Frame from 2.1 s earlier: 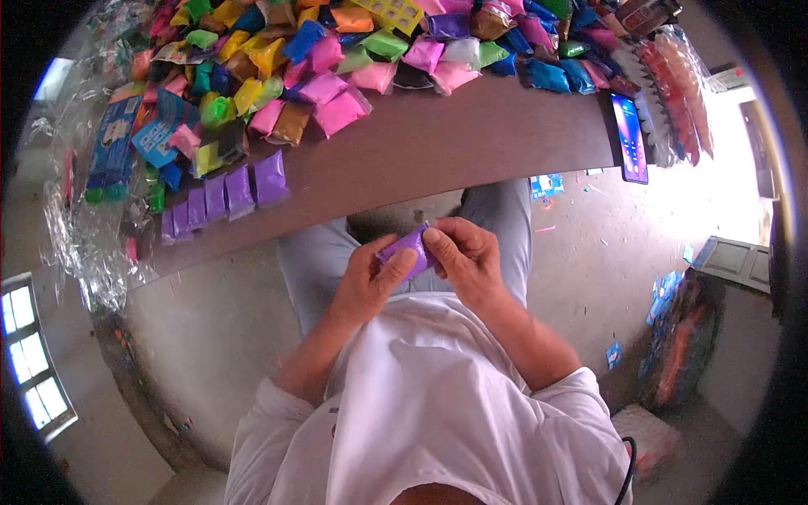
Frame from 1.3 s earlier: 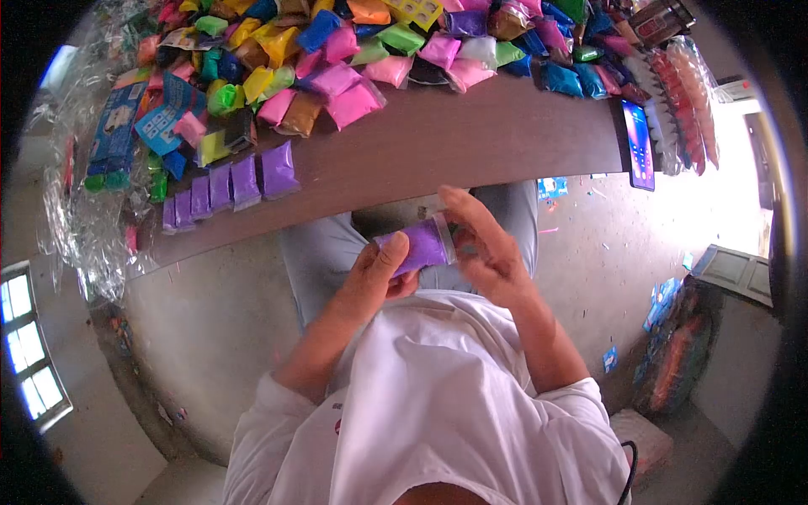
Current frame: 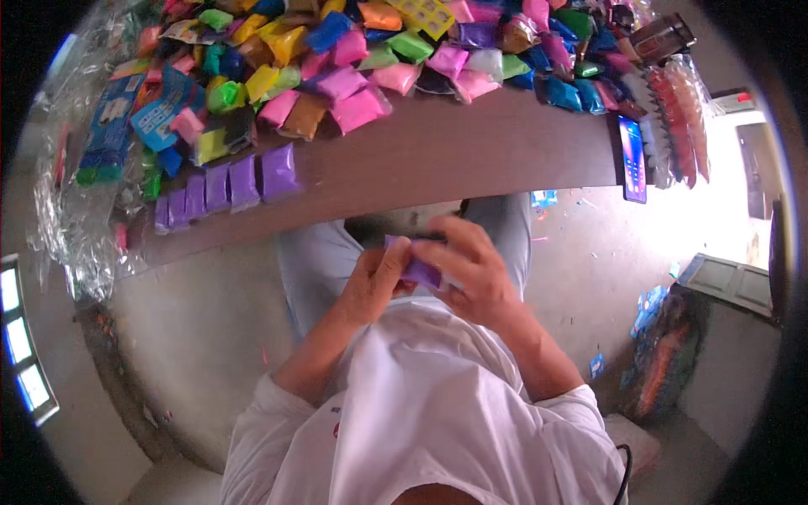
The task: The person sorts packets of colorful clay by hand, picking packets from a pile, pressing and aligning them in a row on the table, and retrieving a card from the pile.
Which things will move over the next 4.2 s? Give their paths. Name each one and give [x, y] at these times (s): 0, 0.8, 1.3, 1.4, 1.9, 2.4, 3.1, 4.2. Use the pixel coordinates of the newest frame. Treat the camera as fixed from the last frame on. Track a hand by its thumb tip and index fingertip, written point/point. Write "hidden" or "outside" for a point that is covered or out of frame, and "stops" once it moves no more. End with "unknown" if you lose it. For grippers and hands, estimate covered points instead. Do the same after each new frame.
purple clay packet: [415, 263] [414, 257] [416, 260] [418, 260] [413, 261] [429, 253] [418, 260] [444, 236]
left hand: [397, 241]/[414, 277] [411, 253]/[413, 279] [398, 238]/[407, 270] [394, 234]/[406, 268] [387, 235]/[401, 261] [384, 232]/[401, 266] [397, 233]/[405, 264] [388, 227]/[412, 264]
right hand: [440, 265]/[425, 237] [430, 255]/[419, 249] [431, 243]/[429, 268] [436, 245]/[432, 264] [430, 274]/[432, 241] [446, 263]/[456, 252] [439, 245]/[428, 261] [461, 241]/[457, 244]

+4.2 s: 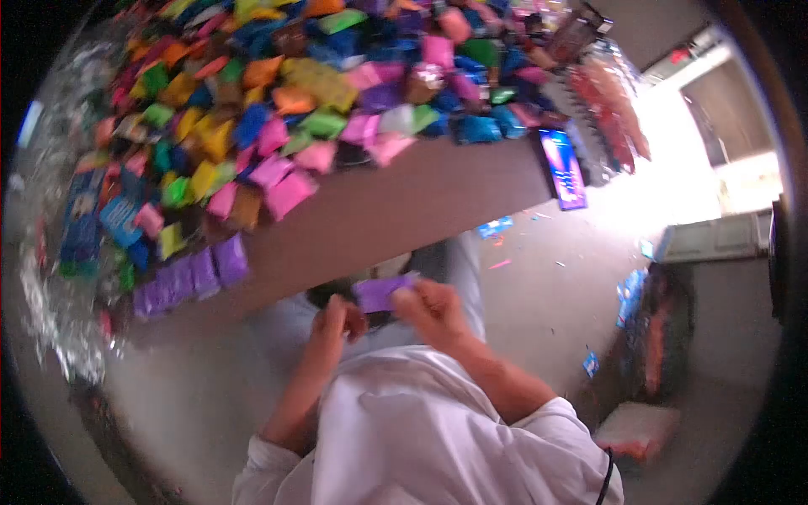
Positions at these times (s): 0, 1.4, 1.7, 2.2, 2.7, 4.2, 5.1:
purple clay packet: [381, 294] [267, 258] [254, 254] [221, 268] [251, 265] stops
yellow printed card: hidden hidden hidden hidden hidden [103, 106] [121, 70]
left hand: [330, 296]/[360, 323] [309, 292]/[328, 318] [339, 296]/[342, 300] [345, 299]/[346, 299] [328, 292]/[342, 311] [330, 295]/[331, 304] [322, 287]/[329, 296]
right hand: [396, 296]/[395, 299] [276, 282]/[255, 253] [262, 277]/[243, 248] [233, 287]/[210, 256] [217, 262]/[201, 235] [181, 97]/[179, 81] [198, 65]/[212, 61]

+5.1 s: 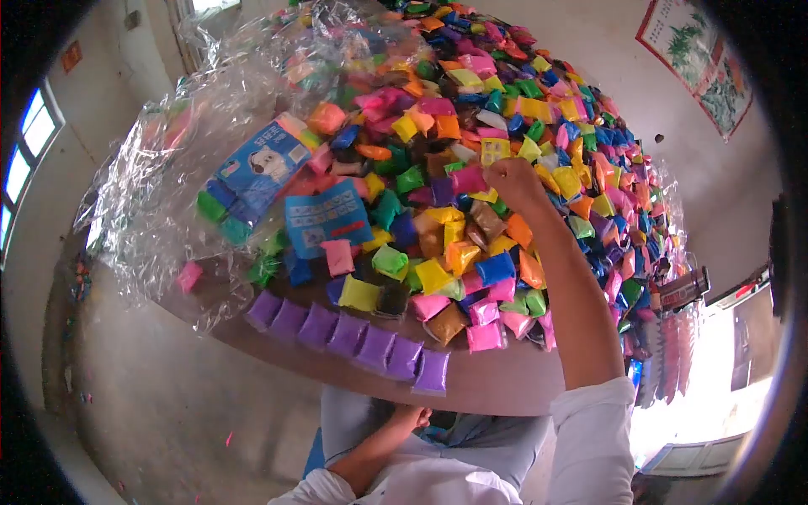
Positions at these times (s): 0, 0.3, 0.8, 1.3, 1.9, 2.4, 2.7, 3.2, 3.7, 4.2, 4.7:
yellow printed card: [496, 151] [491, 153] [480, 155] [480, 155] [480, 155] [480, 155] [480, 155] [480, 155] [480, 155] [553, 258] [603, 367]
left hand: [430, 399]/[428, 408] [430, 415]/[430, 407] [430, 401]/[426, 412] [429, 403]/[425, 414] [428, 401]/[425, 412] [427, 414]/[426, 411] [426, 413]/[425, 409] [428, 413]/[426, 416] [430, 412]/[425, 416] [433, 405]/[427, 411] [432, 410]/[425, 425]
right hand: [485, 176]/[490, 179] [471, 159]/[472, 137] [398, 144]/[394, 112] [426, 175]/[433, 160] [415, 152]/[424, 127] [416, 172]/[414, 158] [410, 182]/[408, 162] [466, 234]/[465, 223] [524, 293]/[533, 278] [523, 284]/[541, 257] [560, 357]/[549, 360]

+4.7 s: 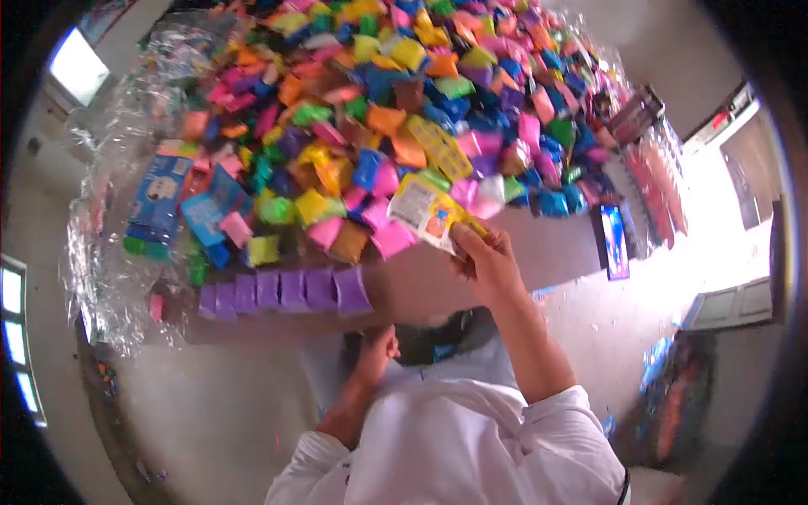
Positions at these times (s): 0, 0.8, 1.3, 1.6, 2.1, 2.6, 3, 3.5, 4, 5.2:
purple clay packet: [351, 290] [351, 290] [351, 290] [351, 290] [351, 290] [346, 292] [339, 296] hidden hidden [331, 294]
yellow printed card: [431, 213] [478, 355] [425, 380] [427, 382] [404, 373] [380, 368] [385, 359] [368, 364] [369, 363] [422, 369]
left hand: [394, 331]/[394, 349] [453, 347]/[449, 355] [439, 354]/[439, 359] [448, 357]/[447, 360] [426, 351]/[428, 363] [409, 343]/[420, 355] [412, 340]/[419, 348] [412, 349]/[410, 343] [418, 353]/[417, 340] [443, 353]/[437, 362]
right hand: [462, 227]/[452, 235] [484, 336]/[478, 341] [462, 349]/[456, 347] [476, 345]/[469, 342] [396, 329]/[385, 300] [343, 314]/[334, 284] [328, 314]/[314, 277] [304, 317]/[283, 292] [298, 317]/[275, 298] [458, 336]/[458, 337]

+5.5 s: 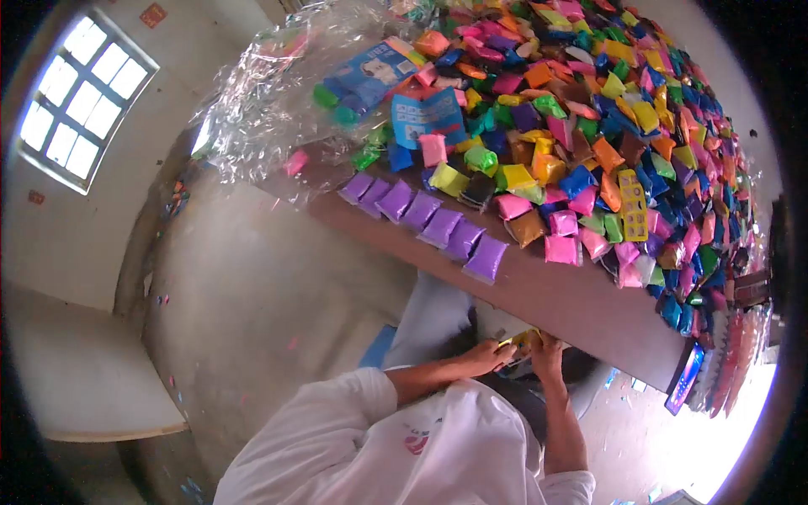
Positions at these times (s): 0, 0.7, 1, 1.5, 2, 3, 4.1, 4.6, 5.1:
yellow printed card: [521, 343] [516, 340] [515, 339] [515, 340] [519, 346] [657, 322] [657, 322] hidden hidden
left hand: [515, 349]/[501, 365] [516, 346]/[504, 363] [516, 346]/[500, 365] [514, 347]/[499, 365] [519, 353]/[513, 362] [576, 339]/[559, 345] [598, 319]/[579, 321] stops
right hand: [535, 333]/[537, 330] [528, 335]/[529, 336] [534, 333]/[536, 329] [537, 333]/[538, 329] [527, 351]/[527, 347] [658, 327]/[673, 307] [666, 304]/[648, 310] [665, 302]/[656, 296] [655, 300]/[657, 289]

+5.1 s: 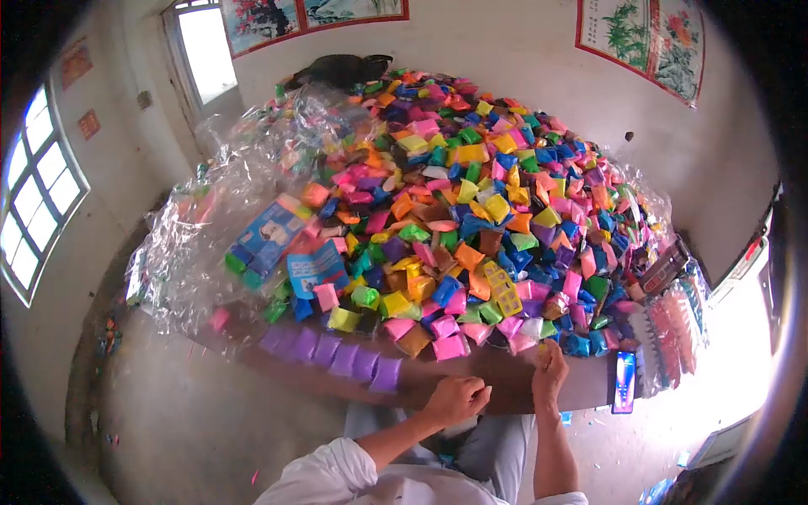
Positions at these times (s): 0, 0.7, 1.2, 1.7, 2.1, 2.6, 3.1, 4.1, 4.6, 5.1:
yellow printed card: hidden [546, 356] hidden hidden hidden hidden [549, 348] [692, 419] hidden hidden
yellow printed card: [502, 288] [502, 288] [502, 288] [502, 288] [502, 288] [502, 288] [502, 288] [502, 288] [499, 286] [537, 314]
right hand: [548, 349]/[549, 339] [541, 348]/[544, 352] [549, 349]/[550, 344] [545, 353]/[549, 336] [544, 353]/[544, 344] [548, 344]/[545, 358] [554, 349]/[550, 339] [686, 418]/[697, 402] [506, 304]/[520, 293] [535, 325]/[539, 317]

